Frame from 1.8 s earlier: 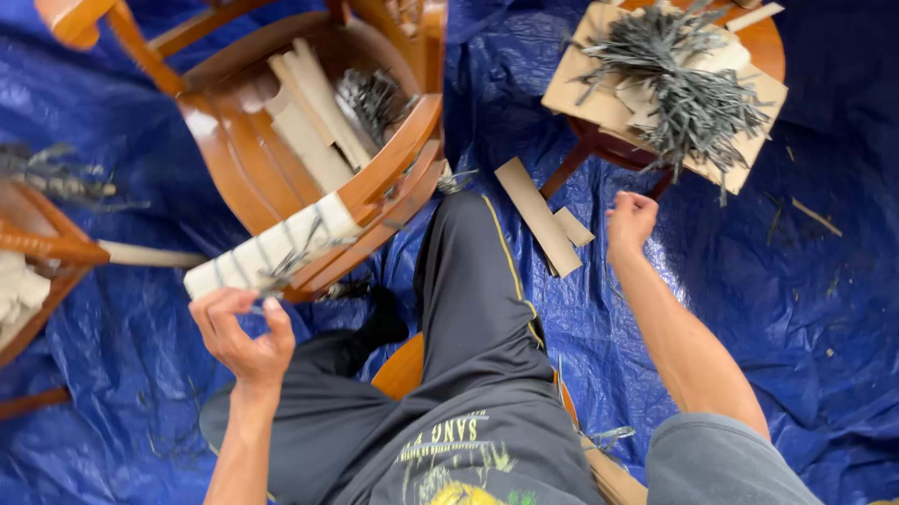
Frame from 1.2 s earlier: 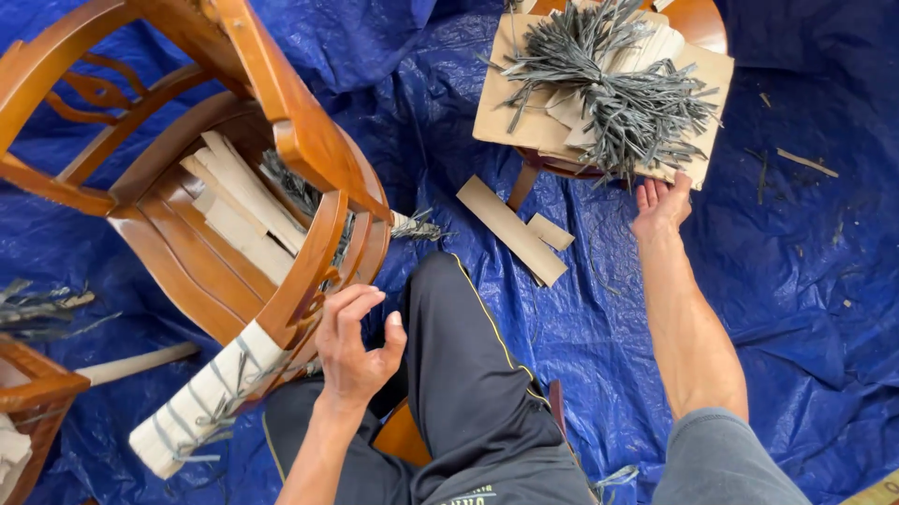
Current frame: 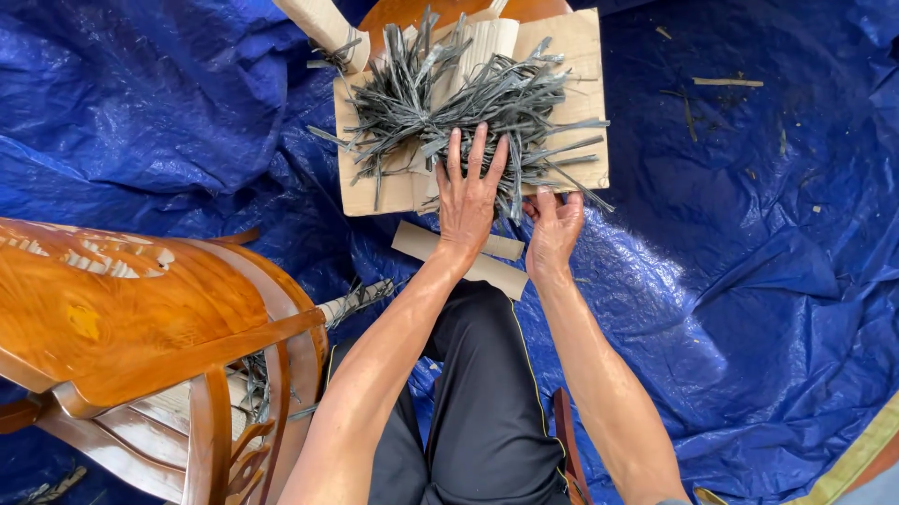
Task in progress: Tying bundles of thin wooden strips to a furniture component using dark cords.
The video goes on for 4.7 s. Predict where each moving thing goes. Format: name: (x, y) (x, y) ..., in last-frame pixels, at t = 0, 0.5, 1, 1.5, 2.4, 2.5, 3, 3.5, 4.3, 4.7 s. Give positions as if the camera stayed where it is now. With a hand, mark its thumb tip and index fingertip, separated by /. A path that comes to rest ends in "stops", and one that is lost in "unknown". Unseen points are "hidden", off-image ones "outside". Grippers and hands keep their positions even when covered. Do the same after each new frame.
large bundle of dark cords: (449, 115) (450, 103) (456, 98) (456, 103) (464, 104) (465, 103) (468, 95) (467, 101) (466, 101) (448, 112)
right hand: (543, 184)/(554, 171) (523, 191)/(522, 158) (502, 172)/(510, 135) (493, 166)/(501, 130) (491, 176)/(499, 137) (490, 173)/(498, 136) (487, 178)/(507, 142) (488, 179)/(506, 146) (499, 178)/(519, 146) (503, 214)/(544, 184)

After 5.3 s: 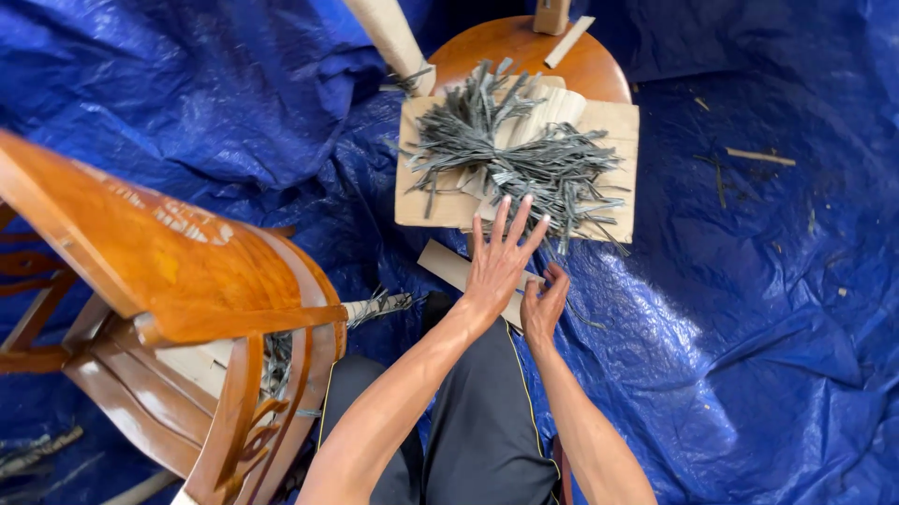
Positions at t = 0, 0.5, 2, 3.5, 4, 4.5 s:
curved tan ribbed strip: hidden hidden (182, 286) (136, 320) (102, 332) (20, 372)
left hand: (515, 262)/(546, 217) (302, 427)/(263, 406) outside outside outside outside
right hand: (532, 278)/(551, 265) (471, 269)/(474, 270) (220, 307)/(217, 304) (151, 308)/(135, 304) (100, 305)/(85, 310) (76, 340)/(61, 344)

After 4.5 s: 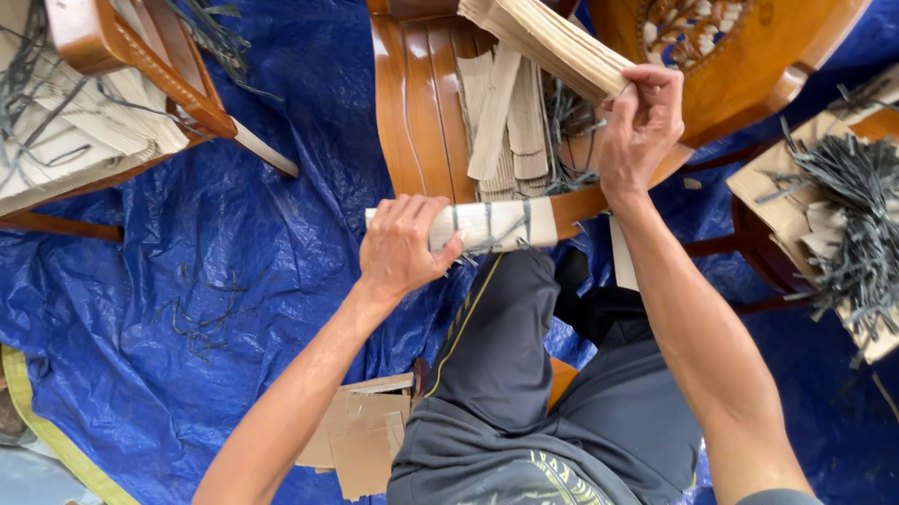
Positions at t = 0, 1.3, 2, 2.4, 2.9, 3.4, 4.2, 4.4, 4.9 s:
curved tan ribbed strip: (548, 42) (626, 196) (615, 176) (617, 186) (615, 183) (619, 192) (625, 203) (624, 204) (616, 204)
small bundle of dark cords: (565, 133) (565, 133) (565, 133) (565, 133) (565, 133) (565, 133) (565, 133) (565, 133) (691, 65)
left hand: (461, 234)/(443, 204) (615, 231)/(616, 154) (609, 194)/(606, 135) (601, 187)/(596, 160) (604, 210)/(592, 179) (612, 215)/(601, 181) (546, 152)/(537, 148) (558, 153)/(533, 148) (563, 118)/(553, 127)
right hand: (631, 83)/(631, 76) (690, 166)/(700, 154) (692, 165)/(701, 154) (688, 173)/(693, 167) (678, 178)/(685, 165) (623, 168)/(627, 177) (640, 176)/(636, 187) (639, 177)/(636, 187) (630, 180)/(632, 186)

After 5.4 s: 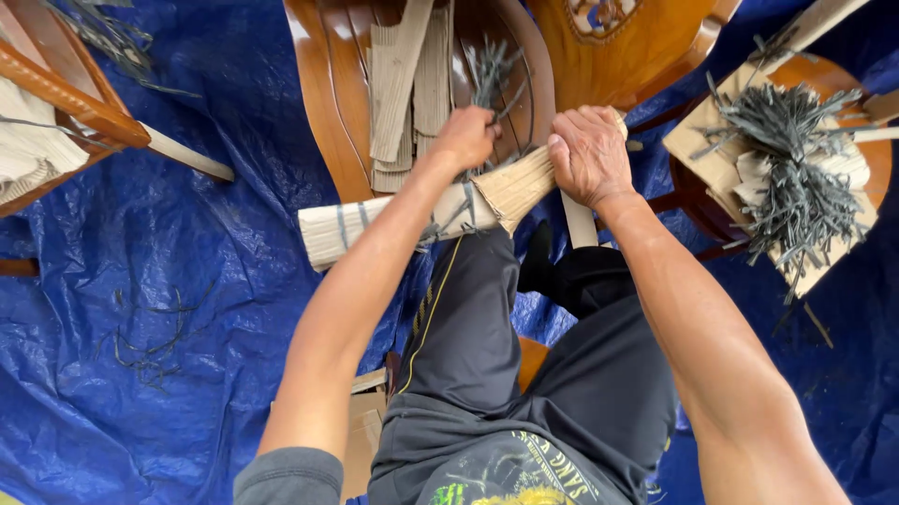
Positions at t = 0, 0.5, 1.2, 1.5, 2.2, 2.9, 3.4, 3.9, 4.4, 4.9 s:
curved tan ribbed strip: (545, 170) (544, 171) (554, 180) (560, 177) (562, 175) (560, 171) (547, 169) stops
small bundle of dark cords: (486, 91) (486, 115) (535, 125) (542, 125) (563, 111) (558, 126) (568, 111) (525, 88) (527, 101) (518, 93)
single dark cord: hidden hidden hidden hidden hidden hidden hidden hidden (502, 18) (472, 10)
left hand: (499, 126)/(495, 126) (494, 130)/(493, 133) (497, 125)/(487, 130) (491, 126)/(489, 129) (503, 93)/(498, 104) (527, 78)/(529, 94) (550, 75)/(551, 52) (427, 48)/(433, 58) (502, 50)/(489, 54) outside
right hand: (550, 140)/(559, 141) (553, 140)/(558, 140) (559, 145)/(563, 145) (559, 146)/(564, 146) (564, 142)/(568, 140) (532, 122)/(523, 78) (526, 116)/(527, 117) (529, 100)/(534, 97) stops

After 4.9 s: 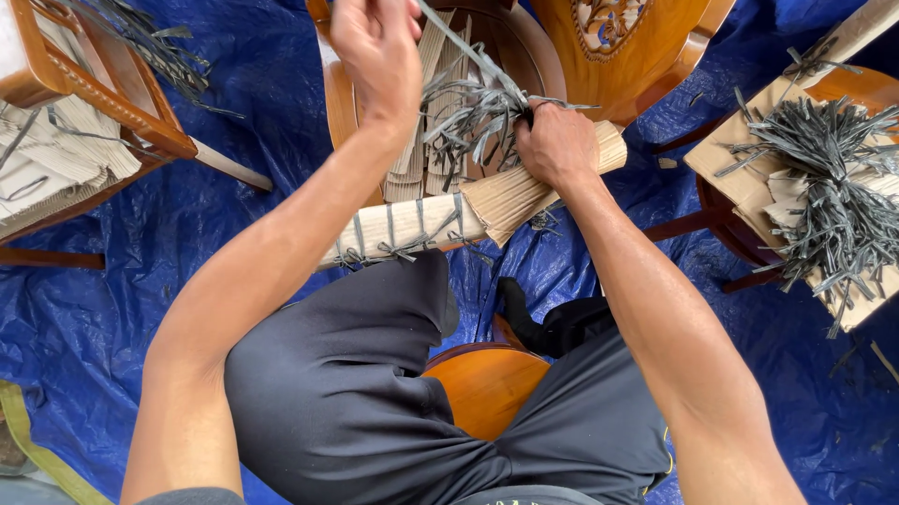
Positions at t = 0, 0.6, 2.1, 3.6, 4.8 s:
small bundle of dark cords: (492, 112) (516, 133) stops
single dark cord: (452, 36) (541, 39) (583, 136) (584, 141) (616, 147)
left hand: outside/(396, 4) (539, 52)/(531, 63) (576, 185)/(566, 153) (584, 131)/(572, 127) (626, 147)/(627, 139)
right hand: (518, 119)/(528, 120) (583, 97)/(585, 52) (604, 155)/(586, 174) (586, 150)/(589, 172) (595, 147)/(596, 149)

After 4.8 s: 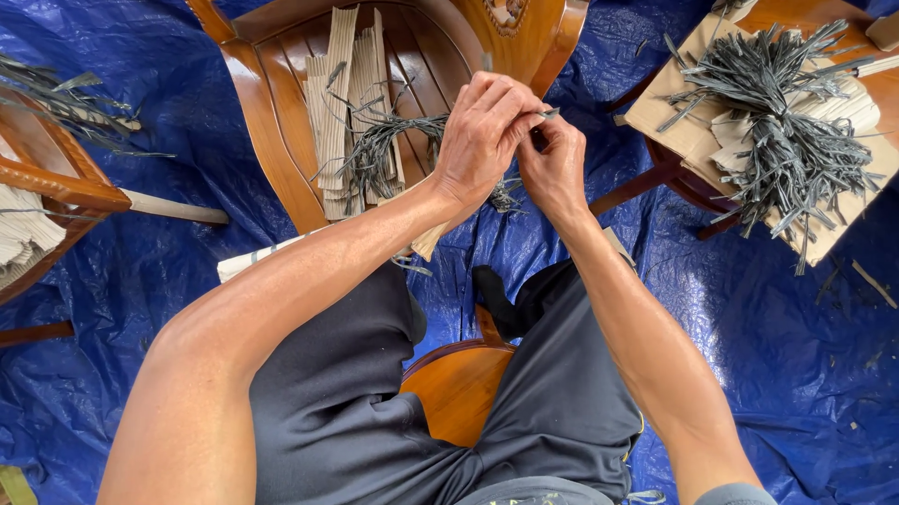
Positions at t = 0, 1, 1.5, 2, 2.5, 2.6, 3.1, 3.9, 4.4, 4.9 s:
single dark cord: (534, 115) (506, 123) (524, 134) (521, 128) (519, 121) (518, 126) (512, 132) (523, 125) (549, 109) (535, 107)
left hand: (539, 117)/(537, 107) (506, 124)/(495, 121) (527, 107)/(501, 128) (510, 109)/(509, 110) (504, 73)/(505, 77) (499, 76)/(498, 81) (495, 76)/(494, 85) (491, 84)/(488, 90) (545, 108)/(536, 102) (520, 123)/(530, 103)
right hand: (516, 118)/(519, 119) (514, 129)/(525, 124) (518, 127)/(533, 132) (524, 132)/(533, 139) (536, 158)/(534, 169) (538, 158)/(534, 169) (508, 169)/(509, 149) (544, 127)/(533, 124) (523, 113)/(524, 120) (530, 110)/(526, 122)

